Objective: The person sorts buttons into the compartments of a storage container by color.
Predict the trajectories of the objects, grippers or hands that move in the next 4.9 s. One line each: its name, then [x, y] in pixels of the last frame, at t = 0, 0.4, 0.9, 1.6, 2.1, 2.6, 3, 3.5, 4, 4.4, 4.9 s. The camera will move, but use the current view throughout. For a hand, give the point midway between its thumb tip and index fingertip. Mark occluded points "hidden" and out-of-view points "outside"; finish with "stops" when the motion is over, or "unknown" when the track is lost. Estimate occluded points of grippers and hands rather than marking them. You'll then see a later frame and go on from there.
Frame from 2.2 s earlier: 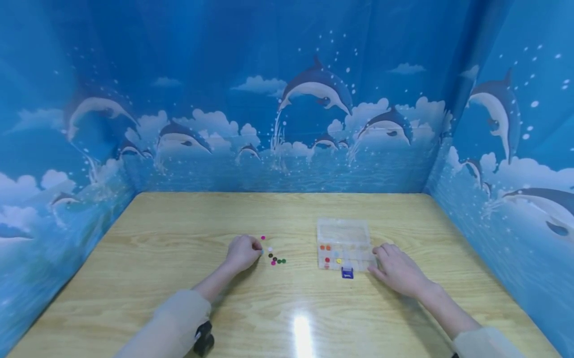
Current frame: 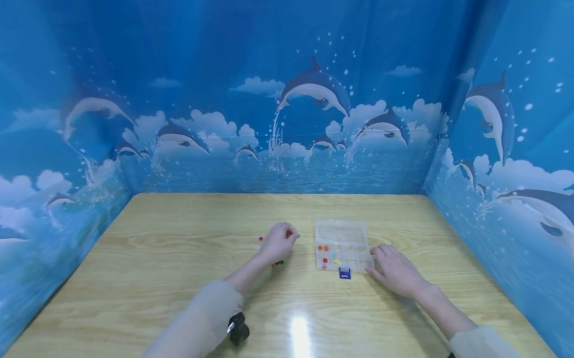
light blue button: [299, 237] [314, 237] [328, 240] [335, 244] [336, 248] stops
left hand: [296, 236] [311, 238] [325, 240] [333, 243] [336, 245] [324, 238] [309, 233] [285, 228] [267, 227] [260, 231] [261, 238]

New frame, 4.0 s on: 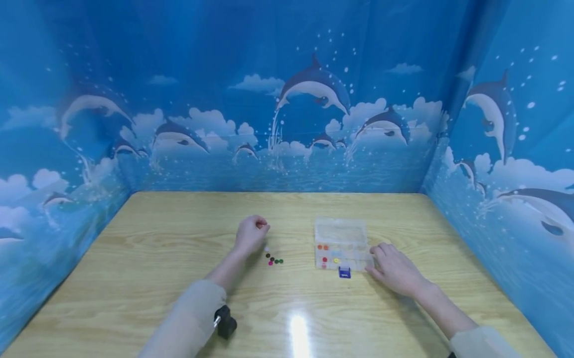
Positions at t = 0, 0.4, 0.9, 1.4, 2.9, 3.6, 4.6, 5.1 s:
bright pink button: [260, 238] [260, 238] [261, 238] [261, 238] [265, 232] [295, 233] [332, 244] [343, 243]
left hand: [267, 227] [259, 231] [260, 237] [260, 237] [263, 234] [292, 235] [329, 247] [340, 246]

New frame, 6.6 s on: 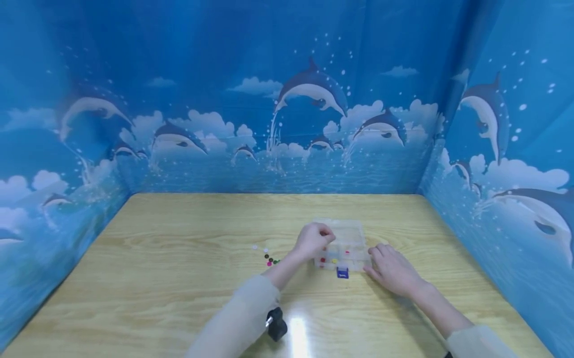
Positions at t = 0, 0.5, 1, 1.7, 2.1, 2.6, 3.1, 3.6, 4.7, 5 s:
bright pink button: [269, 265] [269, 265] [269, 265] [269, 265] [269, 265] [270, 264] [271, 263] [270, 261] [283, 249] [289, 247]
left hand: [333, 238] [307, 237] [283, 243] [268, 259] [267, 263] [269, 263] [270, 263] [268, 263] [279, 250] [285, 247]

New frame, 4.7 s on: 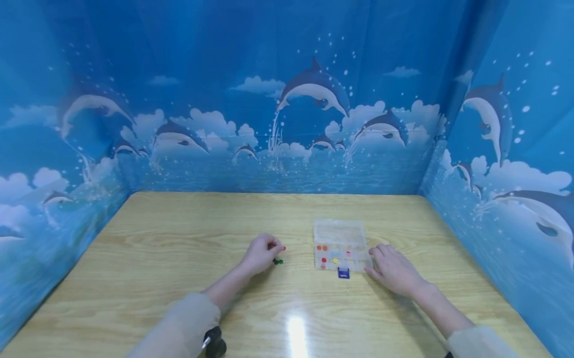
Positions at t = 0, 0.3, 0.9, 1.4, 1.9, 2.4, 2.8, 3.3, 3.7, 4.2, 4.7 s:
bright pink button: [284, 249] [290, 246] [304, 241] [316, 242] [328, 241] [339, 241] [345, 243] [348, 246] [349, 247] [346, 254] [346, 254]
left hand: [280, 249] [286, 247] [301, 243] [313, 242] [326, 242] [337, 242] [343, 245] [346, 247] [347, 246] [345, 246] [338, 242]

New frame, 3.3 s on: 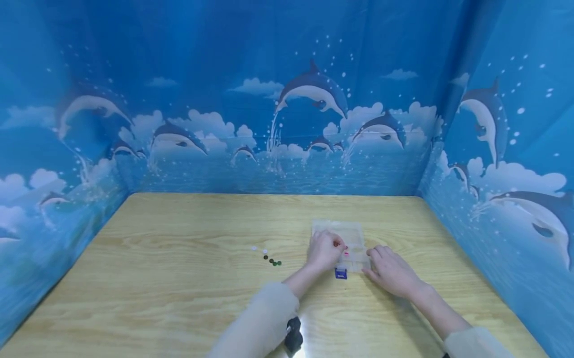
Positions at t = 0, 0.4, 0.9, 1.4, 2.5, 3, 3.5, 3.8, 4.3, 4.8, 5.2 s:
left hand: [344, 247] [345, 247] [343, 247] [336, 243] [299, 238] [285, 238] [277, 244] [274, 252] [273, 261] stops

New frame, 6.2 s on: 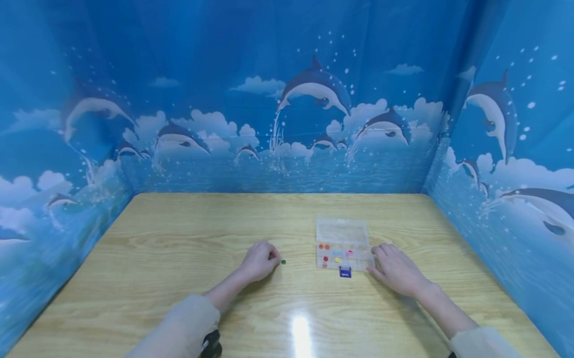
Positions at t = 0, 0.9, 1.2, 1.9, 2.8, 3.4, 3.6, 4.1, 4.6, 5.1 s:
green button: [279, 261] [296, 248] [305, 246] [330, 246] [352, 253] [353, 257] [354, 259] [351, 260] stops
left hand: [278, 261] [294, 249] [303, 247] [328, 248] [350, 255] [354, 257] [354, 257] [351, 254] [333, 251] [310, 249]

